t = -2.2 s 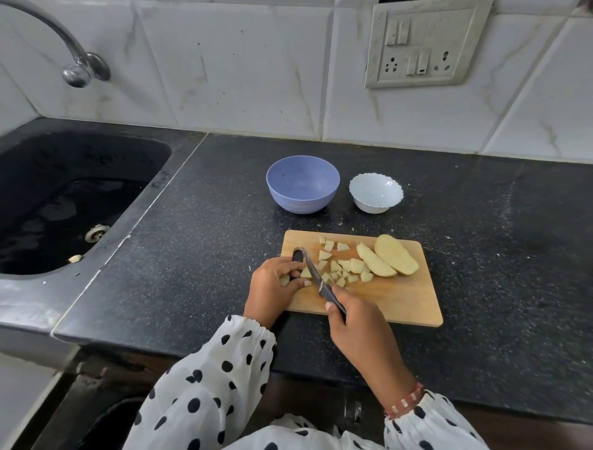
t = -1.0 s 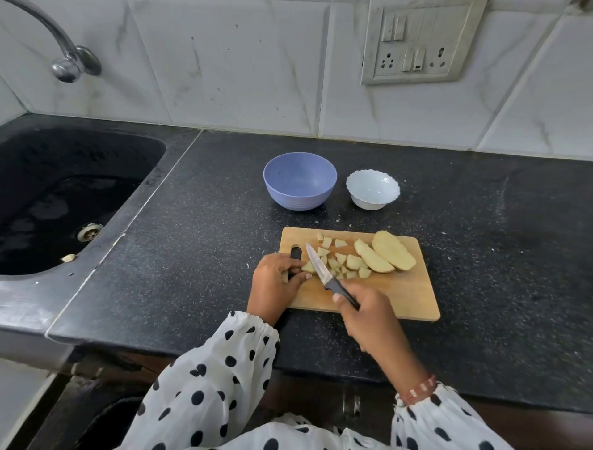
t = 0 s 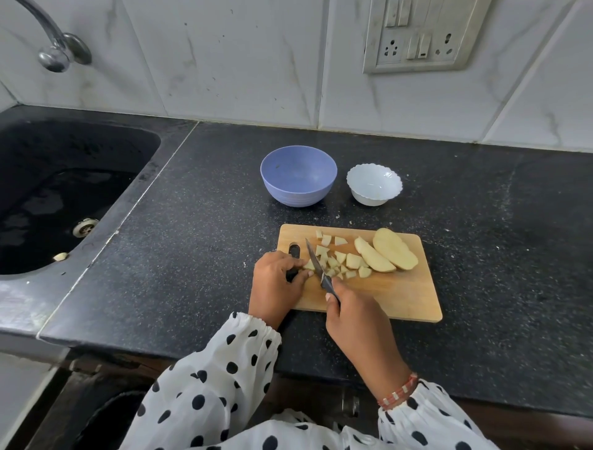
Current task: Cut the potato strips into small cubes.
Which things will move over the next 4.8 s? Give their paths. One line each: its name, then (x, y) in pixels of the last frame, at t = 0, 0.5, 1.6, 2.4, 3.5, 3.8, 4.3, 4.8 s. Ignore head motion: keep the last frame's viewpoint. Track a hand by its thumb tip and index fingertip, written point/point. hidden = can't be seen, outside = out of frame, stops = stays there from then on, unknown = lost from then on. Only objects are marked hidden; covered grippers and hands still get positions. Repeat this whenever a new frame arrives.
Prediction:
black-handled knife: (323, 276) (321, 284) (328, 285) (330, 289) (354, 273) (353, 273) (352, 278) (340, 290)
small potato piece: hidden hidden hidden hidden hidden (322, 256) (322, 252) (300, 255)
left hand: (310, 277)/(303, 266) (309, 277)/(304, 266) (307, 269)/(308, 255) (305, 266)/(309, 258) (328, 264)/(331, 249) (327, 263)/(327, 256) (323, 255)/(325, 244) (298, 261)/(301, 246)
right hand: (327, 282)/(329, 258) (325, 301)/(328, 271) (334, 294)/(335, 269) (337, 294)/(337, 267) (360, 284)/(363, 261) (359, 285)/(362, 262) (356, 290)/(359, 264) (346, 299)/(346, 272)

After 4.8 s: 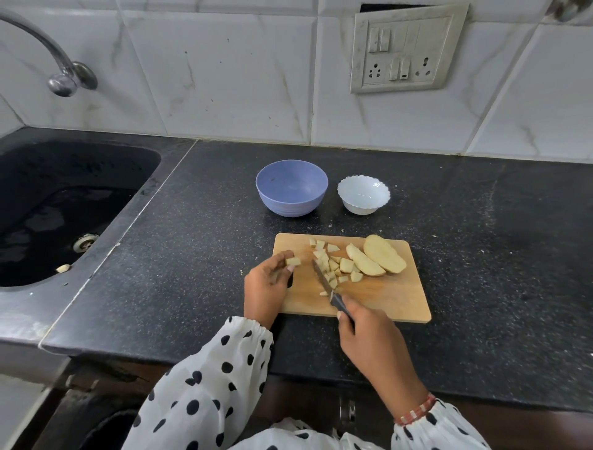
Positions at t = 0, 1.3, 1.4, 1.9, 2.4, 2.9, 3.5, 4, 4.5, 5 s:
black-handled knife: (332, 292) (324, 296) (326, 292) (322, 292) (335, 285) (356, 273) (375, 267) (370, 268) (331, 281) (325, 291)
small potato piece: (294, 262) (301, 272) (303, 272) (303, 273) (306, 275) hidden hidden hidden hidden hidden
small potato piece: (347, 265) (347, 265) (347, 265) (347, 265) (347, 265) hidden hidden (337, 258) (302, 279) (304, 273)
left hand: (292, 267)/(295, 253) (302, 270)/(302, 264) (302, 273)/(303, 264) (307, 276)/(306, 268) (308, 275)/(307, 273) (314, 263)/(314, 250) (354, 265)/(356, 246) (346, 264)/(340, 254) (319, 291)/(304, 277) (307, 279)/(302, 265)
right hand: (338, 301)/(337, 276) (332, 304)/(333, 277) (333, 301)/(335, 276) (327, 300)/(329, 274) (341, 293)/(341, 264) (361, 283)/(363, 263) (379, 278)/(379, 257) (375, 281)/(378, 261) (338, 292)/(342, 269) (330, 299)/(333, 277)

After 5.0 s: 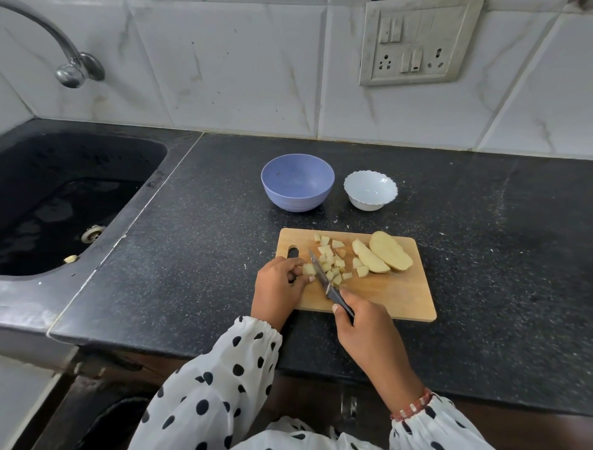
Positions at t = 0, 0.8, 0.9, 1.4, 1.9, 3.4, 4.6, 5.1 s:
right hand: (334, 295)/(337, 273) (328, 300)/(333, 272) (327, 297)/(331, 272) (335, 299)/(336, 276) (328, 296)/(331, 280) (331, 299)/(334, 274) (324, 297)/(325, 271) (338, 298)/(338, 281)

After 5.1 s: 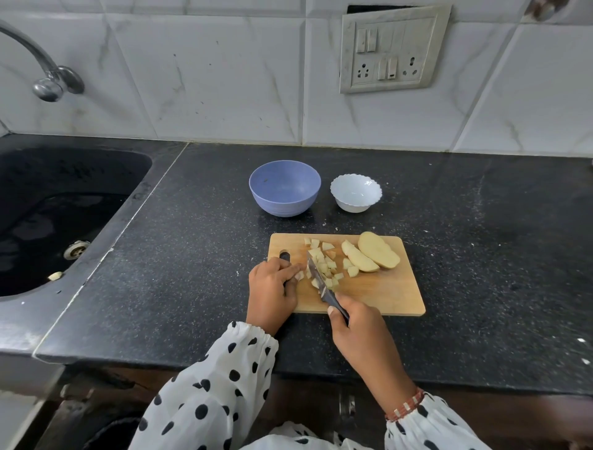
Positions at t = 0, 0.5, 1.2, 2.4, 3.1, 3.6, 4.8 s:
black-handled knife: (323, 289) (318, 292) (319, 295) (319, 290) (318, 293) (332, 288) (342, 277)
left hand: (297, 274)/(303, 265) (306, 281)/(299, 272) (305, 280)/(301, 272) (304, 282)/(301, 272) (302, 281)/(299, 275) (306, 279)/(302, 275) (329, 280)/(320, 267)
right hand: (331, 298)/(330, 282) (324, 300)/(325, 278) (324, 299)/(323, 273) (328, 297)/(329, 277) (326, 299)/(321, 288) (341, 293)/(330, 287) (348, 289)/(339, 277)

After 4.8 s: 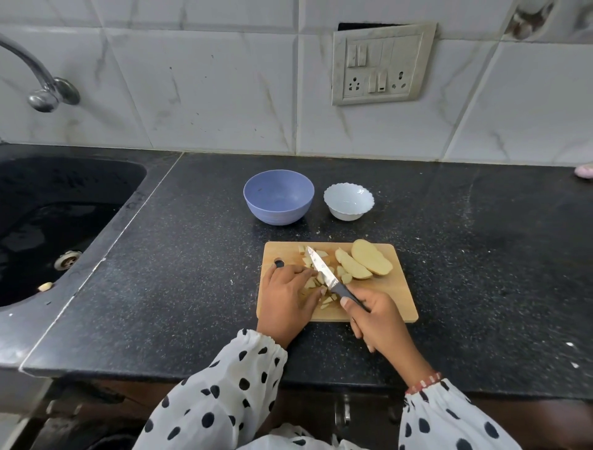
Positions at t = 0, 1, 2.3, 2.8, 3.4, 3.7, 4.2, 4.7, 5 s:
black-handled knife: (335, 284) (382, 257) (378, 262) (355, 263) (317, 307) (331, 295) (322, 293) stops
narrow potato wedge: (353, 265) (354, 267) (349, 260) (318, 266) (268, 270) (289, 282) stops
left hand: (322, 287)/(314, 275) (350, 277)/(353, 260) (342, 277)/(346, 268) (302, 259)/(304, 254) (249, 269)/(254, 265) (274, 276)/(278, 270) (280, 288)/(284, 275) (292, 284)/(288, 274) (290, 288)/(288, 273)
right hand: (342, 297)/(332, 284) (387, 271)/(382, 255) (383, 275)/(379, 260) (361, 275)/(354, 262) (323, 328)/(320, 305) (340, 307)/(335, 292) (330, 303)/(328, 284) (322, 300)/(323, 275) (324, 298)/(327, 275)

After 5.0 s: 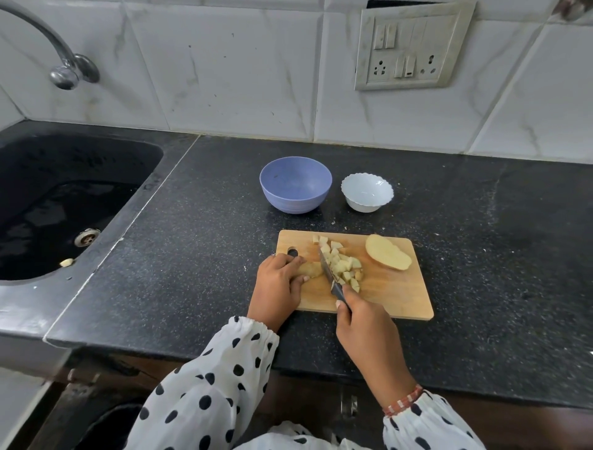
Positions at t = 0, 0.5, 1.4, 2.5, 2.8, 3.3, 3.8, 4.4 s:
black-handled knife: (334, 283) (330, 286) (328, 285) (329, 286) (329, 289) (330, 295) (325, 287) (325, 297)
right hand: (338, 291)/(342, 267) (334, 297)/(338, 272) (333, 294)/(335, 269) (335, 294)/(338, 266) (335, 296)/(337, 269) (338, 305)/(338, 275) (332, 295)/(333, 268) (330, 304)/(333, 277)

